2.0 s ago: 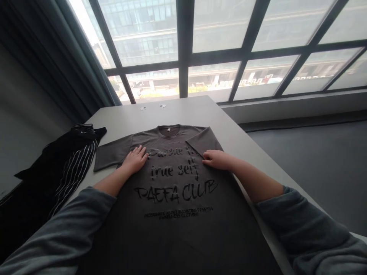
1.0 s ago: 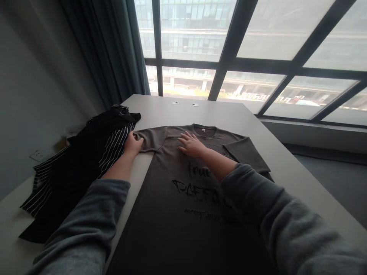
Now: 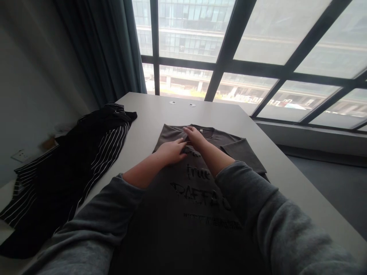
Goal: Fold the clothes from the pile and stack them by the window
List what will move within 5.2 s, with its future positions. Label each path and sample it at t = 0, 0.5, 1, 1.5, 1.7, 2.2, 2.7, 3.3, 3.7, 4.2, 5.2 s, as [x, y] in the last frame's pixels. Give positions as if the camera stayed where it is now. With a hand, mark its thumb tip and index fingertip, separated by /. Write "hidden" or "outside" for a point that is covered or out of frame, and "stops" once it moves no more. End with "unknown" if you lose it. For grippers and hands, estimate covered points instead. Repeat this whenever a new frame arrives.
gray printed T-shirt: [195, 191] [194, 192] [193, 192] [199, 193] [200, 193] [203, 194] [200, 195] [199, 193] [206, 197] [223, 202] [217, 196]
left hand: [184, 151]/[187, 143] [169, 147]/[166, 138] [176, 152]/[172, 142] [175, 152]/[172, 142] [174, 152]/[171, 142] [166, 163]/[163, 149] [115, 261]/[111, 265] outside outside outside outside/[215, 252]
right hand: [183, 129]/[184, 129] [186, 139]/[184, 135] [175, 147]/[178, 138] [203, 139]/[207, 129] [229, 140]/[235, 134] [215, 140]/[216, 136] [157, 146]/[153, 146] [160, 142]/[159, 143] [173, 135]/[170, 135] [198, 141]/[194, 142] [186, 149]/[188, 140]

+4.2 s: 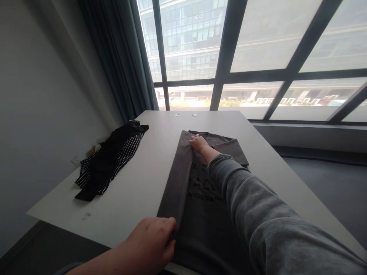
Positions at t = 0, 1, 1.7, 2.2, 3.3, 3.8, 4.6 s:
gray printed T-shirt: [204, 183] [204, 183] [209, 185] [207, 185] [196, 185] [195, 186] [196, 182]
left hand: [169, 242]/[171, 239] [185, 246]/[193, 214] [255, 269]/[264, 269] [278, 263]/[281, 265] [214, 273]/[218, 274] outside/[203, 274] [243, 252]/[241, 216]
right hand: [192, 143]/[190, 144] [184, 149]/[187, 143] [235, 145]/[236, 141] [237, 146]/[232, 142] unknown

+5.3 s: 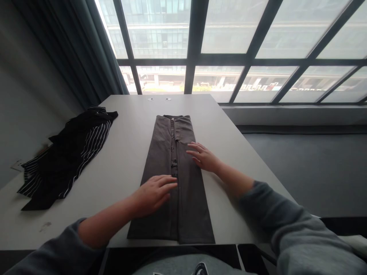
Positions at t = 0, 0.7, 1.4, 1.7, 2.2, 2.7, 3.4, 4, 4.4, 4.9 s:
gray printed T-shirt: [173, 167] [172, 168] [173, 169] [173, 168] [172, 168] [172, 170] [172, 183] [172, 180] [172, 173] [173, 164]
left hand: [168, 196]/[179, 187] [132, 222]/[141, 217] [132, 227]/[142, 224] [128, 233]/[141, 230] [133, 222]/[141, 220] [131, 221]/[141, 219] [124, 259]/[136, 267] [126, 231]/[135, 225] [138, 184]/[139, 180] [146, 172]/[151, 164]
right hand: [193, 158]/[185, 152] [208, 239]/[197, 233] [215, 233]/[198, 229] [215, 235]/[198, 231] [204, 228]/[194, 217] [209, 228]/[198, 225] [220, 261]/[209, 257] [217, 222]/[210, 215] [206, 178]/[203, 175] [199, 170]/[193, 164]

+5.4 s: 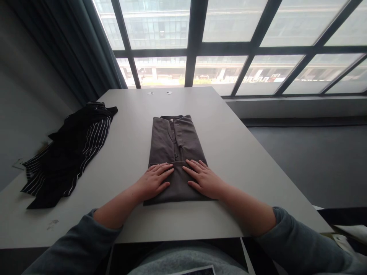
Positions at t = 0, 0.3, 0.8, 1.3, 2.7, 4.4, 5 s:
gray printed T-shirt: [177, 159] [178, 160] [178, 168] [179, 168] [179, 169] [180, 170] [179, 167]
left hand: [169, 183]/[175, 171] [156, 156]/[159, 149] [157, 122]/[159, 119] unknown
right hand: [187, 183]/[181, 169] [195, 156]/[191, 148] [187, 123]/[185, 120] [186, 117]/[187, 116] [202, 148]/[196, 149] [192, 139]/[194, 133] [195, 135]/[194, 128]

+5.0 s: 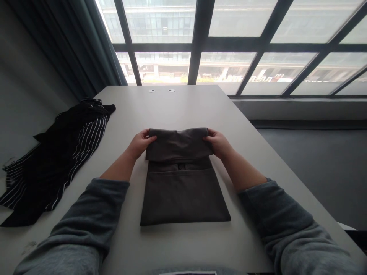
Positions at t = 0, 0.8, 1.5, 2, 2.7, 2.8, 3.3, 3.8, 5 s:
gray printed T-shirt: [182, 176] [186, 220] [187, 214] [187, 215] [185, 203] [185, 200] [185, 194] stops
left hand: [158, 137]/[156, 133] [137, 205]/[141, 207] [184, 203]/[185, 182] [174, 219]/[184, 199] [168, 207]/[179, 195] [169, 206]/[180, 192] [147, 170]/[143, 170] [149, 168]/[147, 166] [173, 177]/[174, 163]
right hand: [202, 139]/[200, 131] [231, 199]/[231, 202] [194, 197]/[189, 176] [201, 219]/[189, 197] [205, 204]/[194, 189] [205, 203]/[194, 187] [207, 176]/[214, 182] [207, 165]/[210, 165] [191, 175]/[194, 160]

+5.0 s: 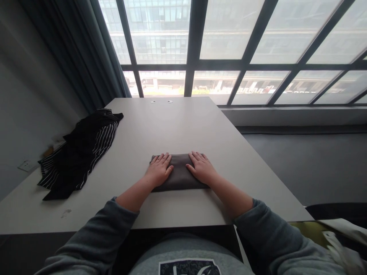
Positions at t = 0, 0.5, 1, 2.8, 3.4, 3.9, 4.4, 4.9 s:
gray printed T-shirt: [179, 172] [179, 172] [180, 170] [211, 113] stops
left hand: [172, 166]/[172, 157] [154, 165]/[150, 159] [156, 166]/[152, 160] [150, 168]/[150, 160] [156, 170]/[155, 161] [159, 171]/[159, 161] stops
right hand: [186, 164]/[188, 154] [198, 163]/[206, 157] [199, 158]/[199, 152] [219, 122]/[225, 118] [195, 162]/[192, 154] [190, 167]/[188, 158] stops

